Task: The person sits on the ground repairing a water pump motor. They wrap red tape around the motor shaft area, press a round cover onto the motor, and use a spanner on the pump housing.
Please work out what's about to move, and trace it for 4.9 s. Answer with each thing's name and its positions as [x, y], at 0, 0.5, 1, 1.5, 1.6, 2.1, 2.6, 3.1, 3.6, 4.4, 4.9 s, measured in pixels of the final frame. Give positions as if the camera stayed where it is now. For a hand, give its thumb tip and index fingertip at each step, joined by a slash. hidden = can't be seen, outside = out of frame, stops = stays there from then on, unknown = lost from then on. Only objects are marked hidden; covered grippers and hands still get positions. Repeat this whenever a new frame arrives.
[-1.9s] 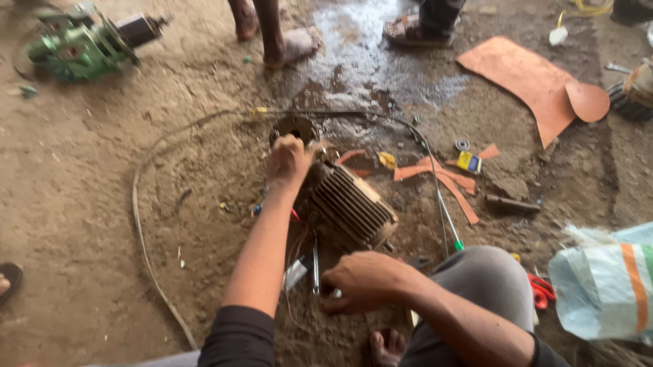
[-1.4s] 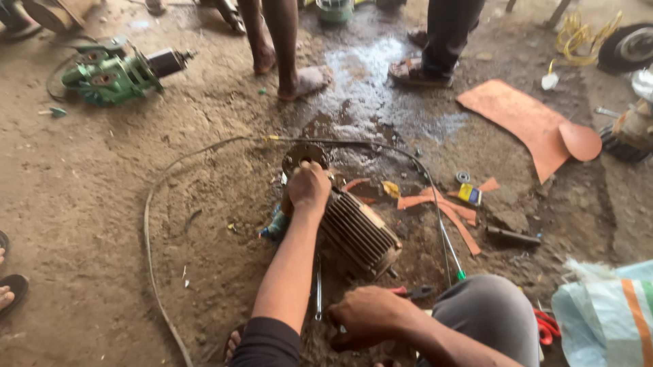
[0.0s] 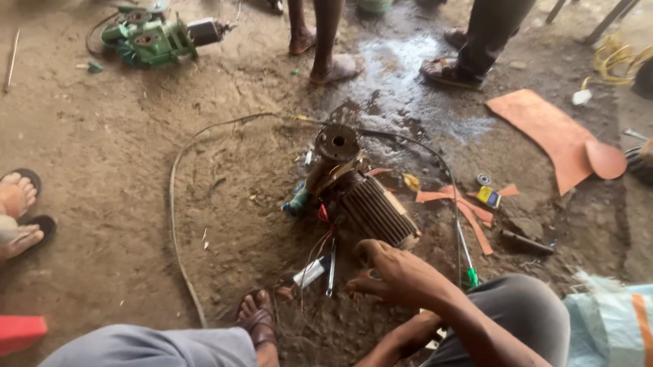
red tape roll: hidden [401, 242] [404, 234] [356, 198] [358, 198] [356, 219] [351, 231] [355, 228] [353, 226] [345, 223] [336, 222]
motor wires with red-taped ends: [323, 214] [323, 214] [333, 211] [340, 212] [342, 214] [328, 220] [333, 225] [343, 216] [339, 219] [333, 223] [329, 223]
left hand: [408, 285]/[417, 290] [377, 240]/[374, 246] [339, 214]/[337, 213] [343, 216]/[336, 218] [343, 217]/[334, 215] [336, 224]/[334, 213] [334, 215]/[334, 212] [340, 209]/[341, 205] [339, 210]/[346, 208] [334, 219]/[335, 215] [334, 221]/[332, 210]
right hand: [352, 286]/[365, 252] [381, 248]/[397, 253] [407, 224]/[404, 244] [345, 204]/[355, 200] [351, 203]/[360, 195] [339, 229]/[352, 220] [350, 238]/[356, 230] [348, 231]/[358, 228] [353, 226]/[357, 225] [345, 230]/[349, 224] [338, 226]/[341, 217]

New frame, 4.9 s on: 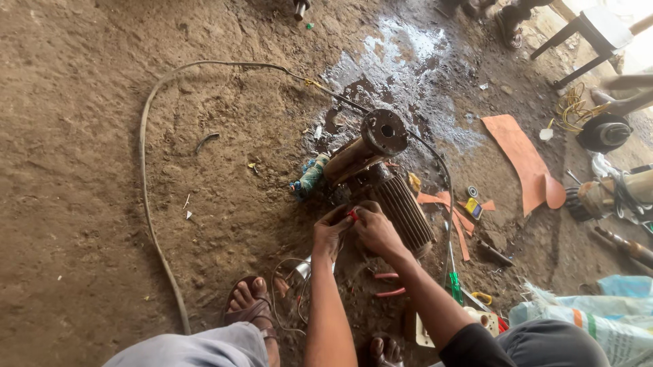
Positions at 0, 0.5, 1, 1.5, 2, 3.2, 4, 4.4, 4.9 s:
red tape roll: [353, 215] [351, 211] [350, 214] [353, 209] [355, 211] [365, 211] [371, 213] [353, 197] [369, 206]
motor wires with red-taped ends: [346, 215] [345, 214] [344, 213] [348, 211] [348, 208] [357, 210] [361, 213] [362, 208] [358, 208]
left hand: [352, 214]/[347, 200] [347, 197]/[348, 192] [348, 205]/[349, 199] [350, 205]/[350, 200] [353, 203]/[354, 199] [360, 200]/[361, 195] [364, 199]/[366, 196] [359, 203]/[364, 196] [357, 197]/[358, 192]
right hand: [357, 220]/[356, 210] [352, 213]/[352, 208] [356, 217]/[355, 213] [358, 213]/[357, 206] [359, 213]/[359, 208] [370, 217]/[365, 211] [374, 221]/[373, 215] [364, 222]/[357, 200] [372, 213]/[369, 202]

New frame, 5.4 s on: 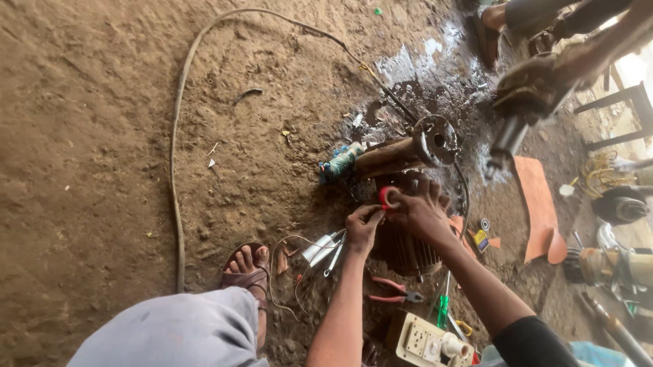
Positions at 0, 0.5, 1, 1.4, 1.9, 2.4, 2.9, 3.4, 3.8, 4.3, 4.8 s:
red tape roll: [388, 197] [382, 201] [387, 199] [386, 207] [386, 196] [392, 212] [386, 193] [387, 206] [386, 194] [376, 197] [381, 204]
motor wires with red-taped ends: [384, 208] [383, 214] [381, 206] [379, 208] [386, 212] [384, 209] [381, 208] [381, 205] [387, 211] [365, 205] [372, 202]
left hand: [389, 202]/[390, 196] [394, 202]/[395, 200] [381, 202]/[379, 195] [381, 198]/[381, 194] [393, 204]/[393, 199] [387, 197]/[388, 195] [386, 199]/[387, 196] [381, 197]/[383, 193] [386, 196]/[388, 194] [371, 192]/[365, 188] [376, 193]/[378, 189]
right hand: [390, 218]/[392, 198] [385, 225]/[383, 201] [389, 209]/[389, 204] [389, 215]/[388, 204] [385, 220]/[388, 196] [392, 222]/[391, 210] [384, 213]/[388, 192] [388, 216]/[388, 211] [387, 218]/[388, 195] [374, 213]/[377, 201] [389, 208]/[389, 209]

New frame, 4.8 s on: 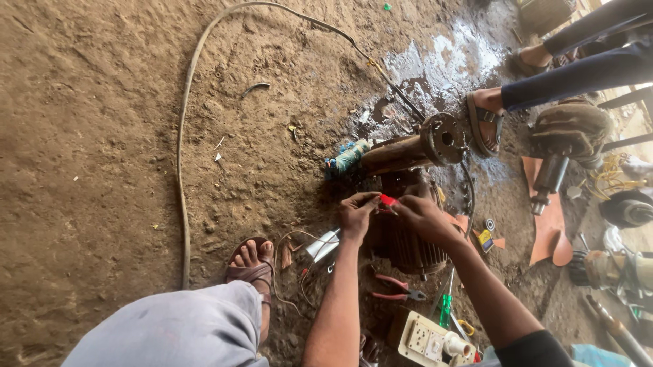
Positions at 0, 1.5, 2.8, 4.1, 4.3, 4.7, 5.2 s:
red tape roll: [388, 201] [385, 218] [384, 227] [385, 227] [384, 228] [371, 219] [369, 213]
motor wires with red-taped ends: [380, 199] [381, 208] [377, 215] [378, 215] [380, 221] [361, 209] hidden
left hand: [384, 190]/[385, 186] [379, 199]/[382, 197] [377, 207]/[378, 203] [383, 202]/[382, 199] [391, 209]/[387, 204] [359, 183]/[357, 188] [347, 182]/[371, 199]
right hand: [396, 206]/[396, 206] [386, 240]/[385, 239] [383, 249]/[378, 240] [383, 248]/[376, 240] [378, 252]/[370, 244] [390, 229]/[369, 222] [381, 218]/[376, 207]

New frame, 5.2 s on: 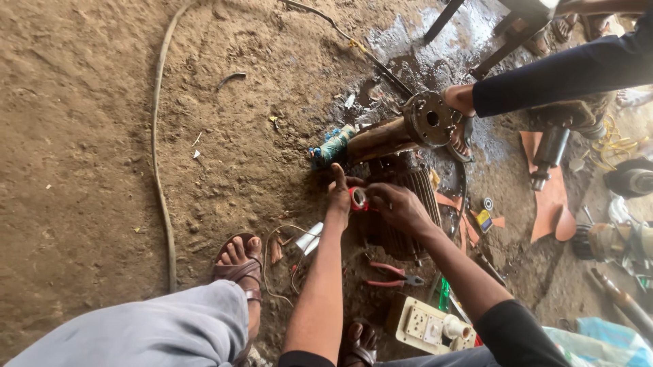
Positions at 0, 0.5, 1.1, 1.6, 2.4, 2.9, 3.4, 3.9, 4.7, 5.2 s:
red tape roll: [358, 199] [364, 189] [376, 193] [375, 185] [367, 190] [370, 182] [384, 187] [378, 197] [375, 194] [375, 176]
motor wires with red-taped ends: hidden hidden [369, 198] [382, 209] [364, 205] [379, 205] [380, 209] [374, 197] stops
left hand: [334, 168]/[361, 184] [347, 188]/[359, 183] [370, 189]/[371, 185] [378, 195]/[380, 190] [373, 187]/[377, 184] [376, 192]/[378, 187] [378, 191]/[377, 189] [377, 190]/[378, 184] [370, 186]/[371, 184] [376, 189]/[377, 188]
right hand: [371, 203]/[365, 192] [367, 198]/[369, 191] [372, 204]/[381, 201] [379, 202]/[374, 182] [366, 210]/[366, 190] [382, 204]/[372, 186] [384, 198]/[383, 187] [375, 206]/[377, 197] [376, 203]/[375, 197] [383, 190]/[376, 185]

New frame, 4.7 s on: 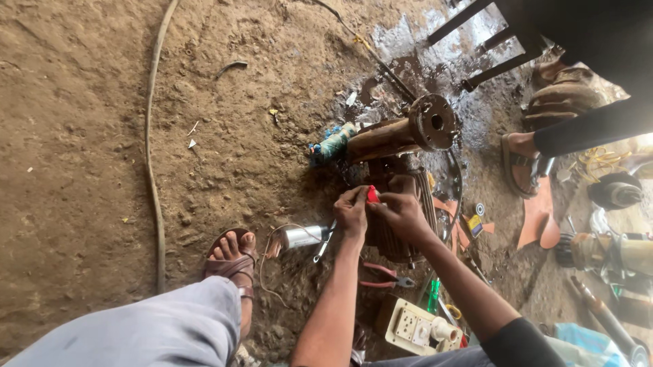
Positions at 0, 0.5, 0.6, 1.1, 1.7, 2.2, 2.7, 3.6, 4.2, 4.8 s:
red tape roll: [372, 195] [373, 177] [375, 180] [372, 177] [363, 181] [371, 192] hidden hidden hidden [309, 304]
motor wires with red-taped ends: [366, 198] [371, 200] [369, 197] [368, 200] [367, 205] [365, 192] [360, 195] [350, 199] stops
left hand: [367, 187]/[368, 185] [373, 190]/[374, 189] [370, 188]/[370, 186] [371, 194]/[370, 191] [367, 194]/[369, 188] [366, 189]/[366, 181] [374, 197]/[377, 192] [341, 182]/[337, 189] [314, 184]/[309, 184] [317, 169]/[318, 161]
right hand: [372, 204]/[372, 197] [380, 191]/[374, 186] [378, 195]/[376, 188] [372, 200]/[372, 183] [367, 206]/[362, 184] [370, 199]/[375, 192] [377, 196]/[386, 207] [323, 335]/[338, 326] [321, 307]/[324, 285] [395, 327]/[393, 290]

